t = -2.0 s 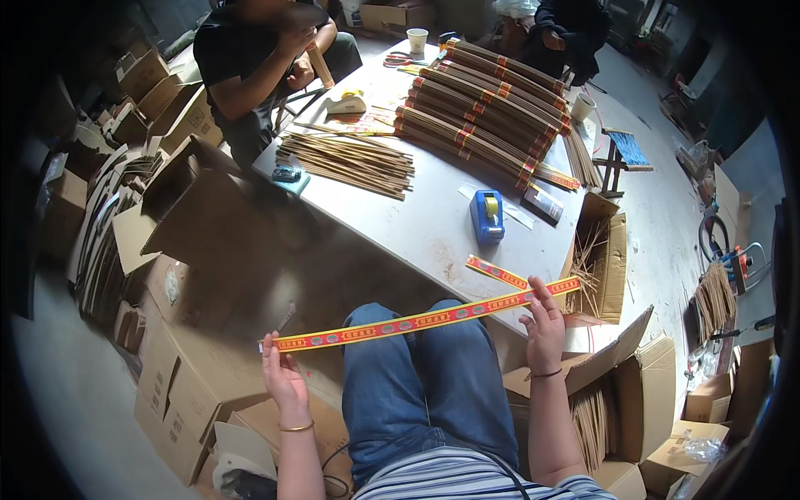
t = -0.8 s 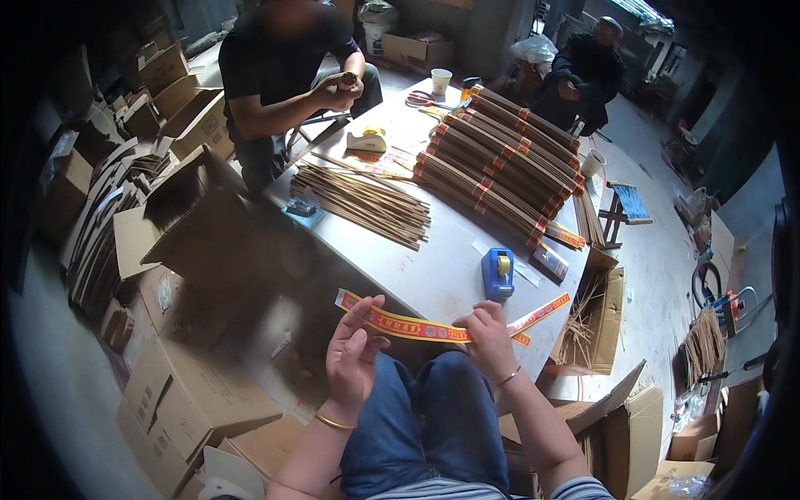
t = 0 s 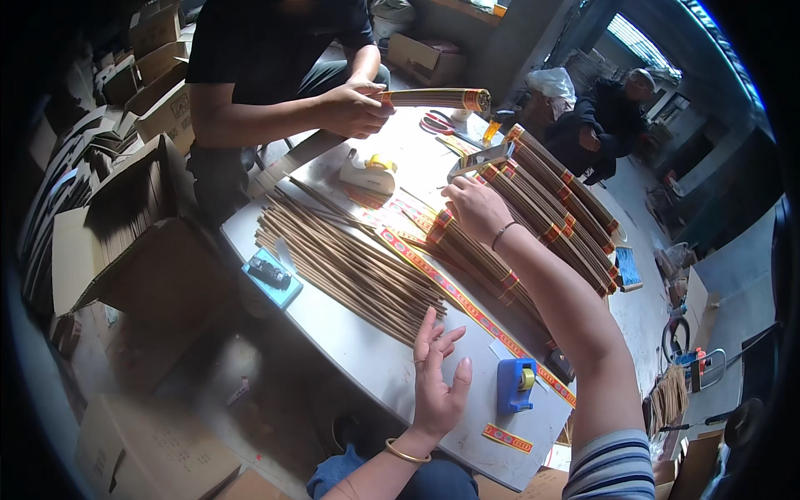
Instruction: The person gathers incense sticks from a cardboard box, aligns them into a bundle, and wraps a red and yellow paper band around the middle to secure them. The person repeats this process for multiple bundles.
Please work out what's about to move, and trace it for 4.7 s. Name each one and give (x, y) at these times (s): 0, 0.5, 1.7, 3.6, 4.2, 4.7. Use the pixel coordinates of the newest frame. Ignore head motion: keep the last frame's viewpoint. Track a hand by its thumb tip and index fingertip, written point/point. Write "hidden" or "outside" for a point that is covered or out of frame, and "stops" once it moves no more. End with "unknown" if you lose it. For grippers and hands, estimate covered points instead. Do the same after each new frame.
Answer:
bunch of short red and yellow paper bands: (415, 215) (413, 207) (505, 317) (467, 369) (471, 387) (470, 381)
left hand: (469, 361)/(463, 329) (441, 343)/(441, 325) (482, 359)/(479, 348) (456, 361)/(442, 344) (471, 362)/(465, 340) (453, 353)/(448, 341)
right hand: (450, 204)/(447, 199) (405, 173)/(415, 169) (508, 309)/(497, 306) (494, 367)/(486, 366) (490, 370)/(475, 375) (511, 372)/(493, 370)

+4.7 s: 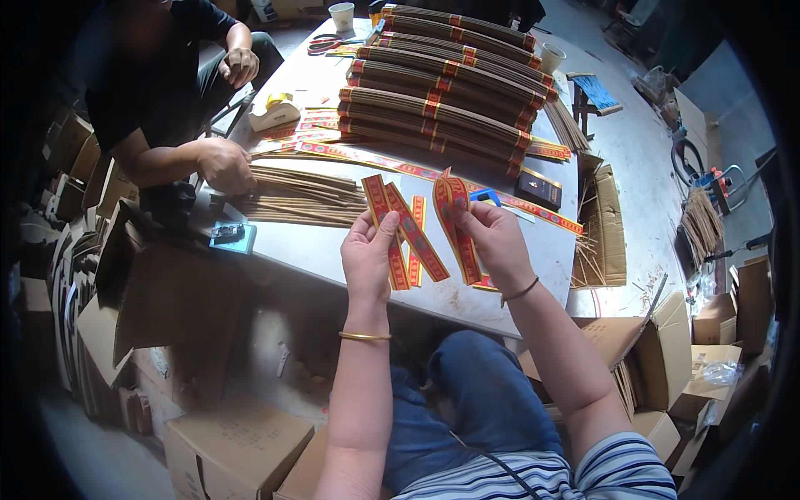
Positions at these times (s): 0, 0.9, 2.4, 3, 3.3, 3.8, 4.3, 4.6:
left hand: (391, 212)/(388, 205) (394, 213)/(378, 203) (401, 243)/(381, 226) (387, 232)/(385, 227) (419, 244)/(430, 231) (427, 229)/(433, 230) (426, 236)/(411, 224) (398, 304)/(396, 290)
right hand: (454, 205)/(443, 214) (449, 205)/(437, 222) (485, 313)/(483, 293) (449, 331)/(443, 317) (441, 273)/(436, 274) (456, 276)/(458, 286) (550, 410)/(545, 407) (643, 394)/(635, 396)

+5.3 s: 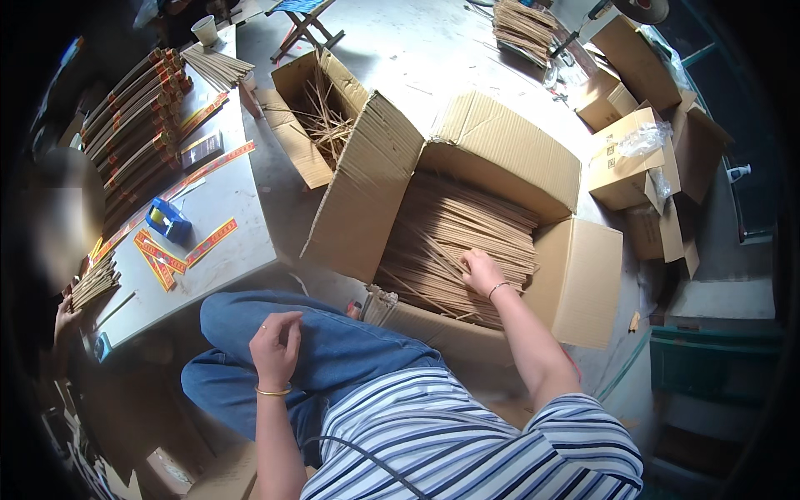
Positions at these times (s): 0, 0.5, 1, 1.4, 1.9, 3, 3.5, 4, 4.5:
bunch of short red and yellow paper bands: (159, 259) (159, 259) (159, 259) (159, 259) (159, 259) (159, 259) (159, 259) (159, 253) (228, 225)
bundle of brown incense sticks: hidden hidden hidden hidden (489, 206) (179, 378) (194, 399) (189, 405) (191, 411)
left hand: (297, 321)/(299, 315) (304, 316)/(306, 309) (305, 316)/(307, 309) (306, 315)/(306, 309) (305, 319)/(305, 311) (129, 378)/(121, 352) (134, 408)/(137, 406) (141, 411)/(142, 408) (140, 415)/(142, 411)
right hand: (462, 279)/(461, 263) (483, 231)/(489, 202) (479, 231)/(488, 206) (480, 228)/(488, 211) (497, 223)/(503, 204) (254, 404)/(239, 376) (219, 249)/(209, 241) (169, 279)/(155, 263) (237, 238)/(228, 237)

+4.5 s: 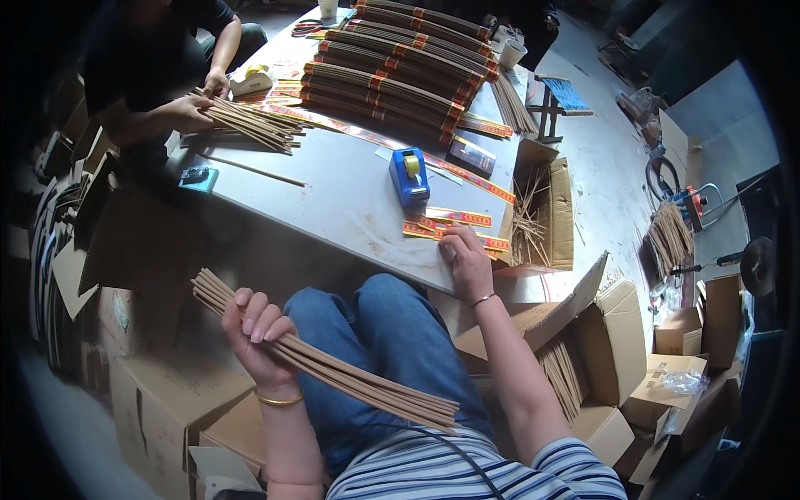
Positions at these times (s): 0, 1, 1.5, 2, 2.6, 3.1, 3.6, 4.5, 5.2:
bunch of short red and yellow paper bands: (455, 236) (465, 200) stops
bundle of brown incense sticks: (315, 360) (333, 295) (357, 154) (350, 137) (349, 134) (326, 286) (331, 383) (331, 433) (317, 412)
left hand: (226, 304)/(239, 305) (272, 229)/(285, 217) (420, 137)/(392, 115) (417, 122)/(386, 86) (376, 68)/(378, 80) (291, 194)/(303, 203) (261, 335)/(284, 323) (241, 401)/(270, 411) (239, 379)/(279, 409)
right hand: (450, 250)/(444, 242) (368, 371)/(348, 336) (325, 207)/(345, 175) (339, 208)/(344, 186) (337, 224)/(348, 208) (360, 355)/(370, 334) (369, 430)/(376, 403) (375, 470)/(375, 443) (363, 448)/(371, 426)

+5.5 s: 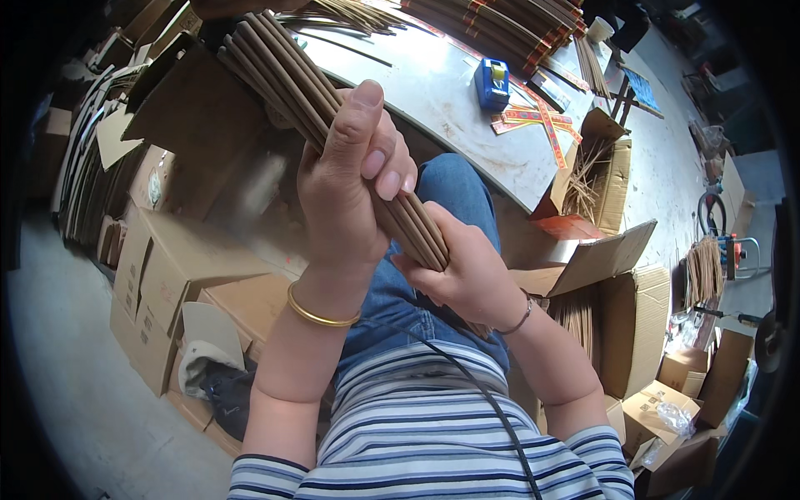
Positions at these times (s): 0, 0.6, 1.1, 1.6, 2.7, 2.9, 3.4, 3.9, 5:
bundle of brown incense sticks: (372, 181) (387, 222) (418, 243) (399, 218) (438, 198) (393, 194) (420, 206) (429, 206) (435, 2)
left hand: (339, 95)/(362, 132) (320, 110)/(334, 145) (374, 134)/(378, 171) (368, 102)/(360, 136) (390, 114)/(398, 153) (348, 121)/(366, 158) (355, 133)/(369, 160) (369, 130)/(383, 159) outside
right hand: (392, 272)/(410, 255) (414, 314)/(420, 297) (439, 323)/(447, 307) (556, 347)/(563, 347) (560, 338)/(571, 331) (537, 329)/(546, 322) (497, 294)/(511, 288) (433, 255)/(460, 224) (411, 99)/(420, 94)

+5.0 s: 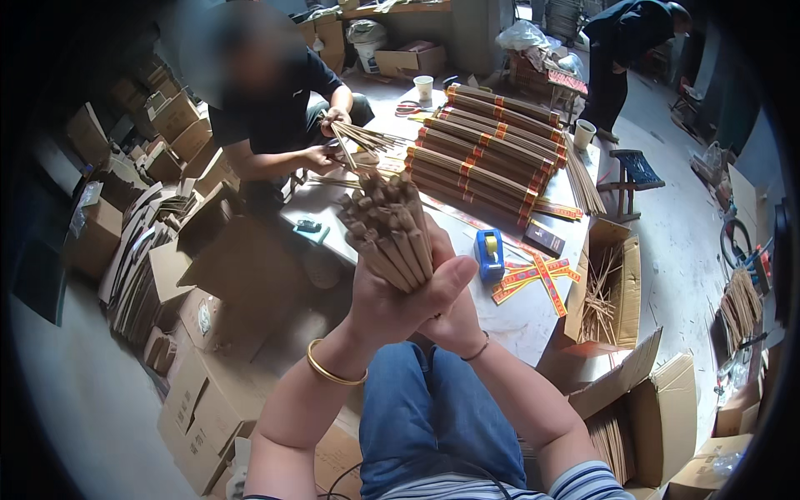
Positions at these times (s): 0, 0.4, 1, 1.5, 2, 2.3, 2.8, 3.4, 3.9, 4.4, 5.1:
bundle of brown incense sticks: (402, 256) (436, 227) (426, 376) (461, 408) (454, 409) (457, 407) (447, 406) (399, 376) (404, 388) (395, 388) (385, 385)
few loose incense sticks: hidden hidden hidden hidden hidden (606, 430) (477, 421) (431, 371) (453, 369) (454, 303) (437, 375)
left hand: (466, 261)/(434, 264) (461, 222)/(450, 226) (395, 303)/(408, 320) (442, 344)/(440, 373) (431, 338)/(432, 358) (433, 344)/(436, 363) (419, 354)/(427, 374) (391, 350)/(398, 371) (354, 347)/(391, 355) (358, 345)/(376, 356) (335, 348)/(363, 356)
right hand: (404, 325)/(413, 315) (419, 264)/(423, 260) (442, 437)/(453, 440) (516, 444)/(513, 438) (581, 458)/(589, 460) (593, 458)/(599, 461) (542, 459)/(548, 453) (463, 425)/(474, 418) (476, 428)/(479, 428) (473, 355)/(482, 359) (473, 431)/(479, 426)

